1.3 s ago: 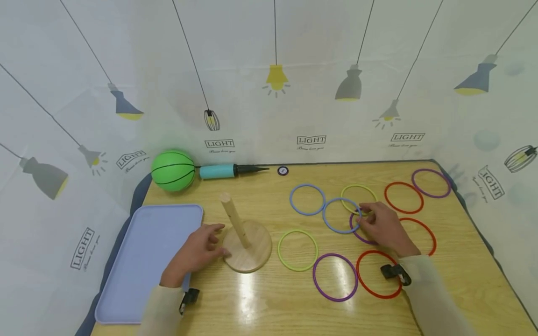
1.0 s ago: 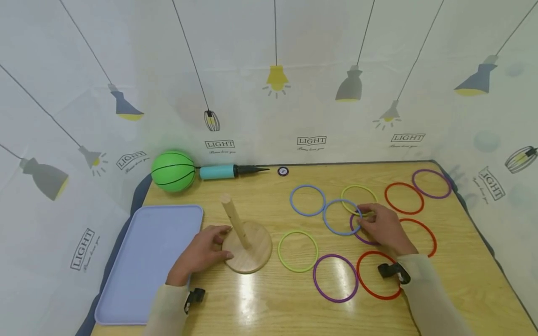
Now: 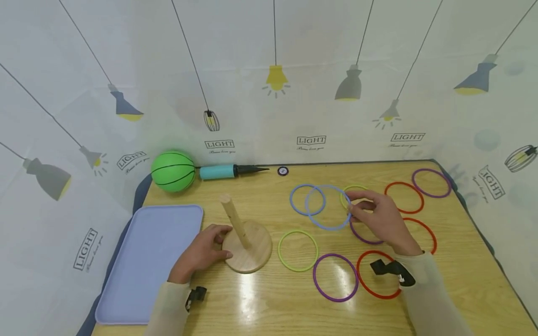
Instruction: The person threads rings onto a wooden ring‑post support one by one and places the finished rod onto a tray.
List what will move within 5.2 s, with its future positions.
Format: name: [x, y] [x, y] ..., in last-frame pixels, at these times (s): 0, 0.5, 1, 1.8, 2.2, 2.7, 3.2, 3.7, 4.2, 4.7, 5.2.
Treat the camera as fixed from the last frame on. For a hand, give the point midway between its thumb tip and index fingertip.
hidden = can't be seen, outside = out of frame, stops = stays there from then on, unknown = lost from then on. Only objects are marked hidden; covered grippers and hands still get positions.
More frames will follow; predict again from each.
blue plastic ring: [329, 207] [304, 198] [253, 199] [251, 229] [259, 240] stops
yellow-green plastic ring: [298, 251] [298, 251] [298, 251] [298, 251] [298, 251] [298, 251] [298, 251] [298, 251] [297, 248] [303, 246] [301, 230]
right hand: [343, 200] [325, 189] [280, 190] [270, 217] [275, 226] [276, 229] [285, 226] [305, 226] [307, 231] [315, 229] [316, 217]

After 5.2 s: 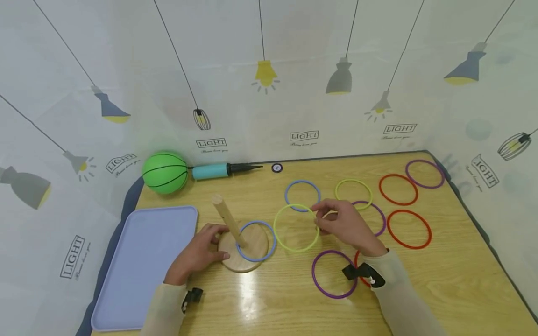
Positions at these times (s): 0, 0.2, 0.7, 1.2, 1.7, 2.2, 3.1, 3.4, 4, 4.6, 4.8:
yellow-green plastic ring: [297, 228] [294, 218] [277, 201] [227, 207] [239, 226] [252, 233] [256, 240] stops
right hand: [311, 213] [310, 206] [300, 192] [257, 196] [261, 214] [270, 222] [274, 227] [280, 223] [299, 203] [323, 233] [325, 240]

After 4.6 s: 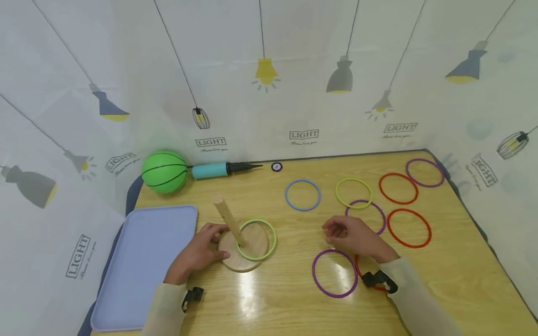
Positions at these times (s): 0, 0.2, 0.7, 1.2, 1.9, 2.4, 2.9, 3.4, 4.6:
purple plastic ring: [335, 273] [335, 273] [335, 270] [321, 255] [300, 228] [269, 205] [228, 209] [242, 223] [256, 239]
right hand: [323, 232] [325, 239] [326, 241] [322, 231] [312, 210] [291, 192] [253, 196] [260, 209] [270, 225]

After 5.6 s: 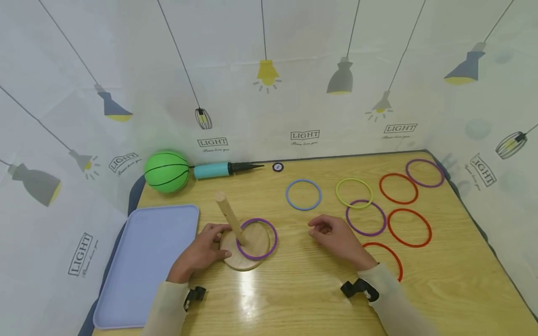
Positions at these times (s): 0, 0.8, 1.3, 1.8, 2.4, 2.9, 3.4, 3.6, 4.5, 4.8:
red plastic ring: [379, 266] [379, 266] [378, 266] [363, 260] [336, 241] [318, 224] [288, 215] [277, 212] [233, 205] [241, 217]
right hand: [308, 226] [364, 226] [370, 239] [363, 236] [346, 224] [333, 210] [311, 202] [302, 200] [256, 195] [260, 205]

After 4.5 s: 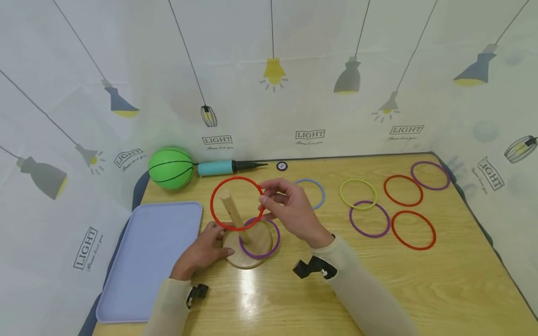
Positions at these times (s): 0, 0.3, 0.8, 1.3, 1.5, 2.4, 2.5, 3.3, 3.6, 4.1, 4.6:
red plastic ring: [238, 203] [245, 216] [256, 230] [260, 236] stops
blue plastic ring: [307, 195] [307, 195] [307, 195] [307, 195] [307, 195] [307, 195] [307, 195] [307, 195] [308, 201] [310, 209] [304, 203]
right hand: [261, 193] [264, 204] [273, 217] [275, 223] [274, 223] [298, 201] [305, 194] [319, 185] [321, 188] [319, 191] [315, 190]

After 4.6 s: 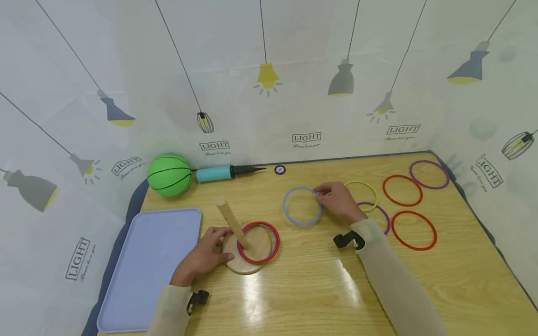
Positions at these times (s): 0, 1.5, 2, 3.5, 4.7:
blue plastic ring: [303, 206] [228, 209] [241, 225] [258, 241] [258, 241]
right hand: [313, 192] [256, 199] [261, 212] [288, 222] [369, 191]

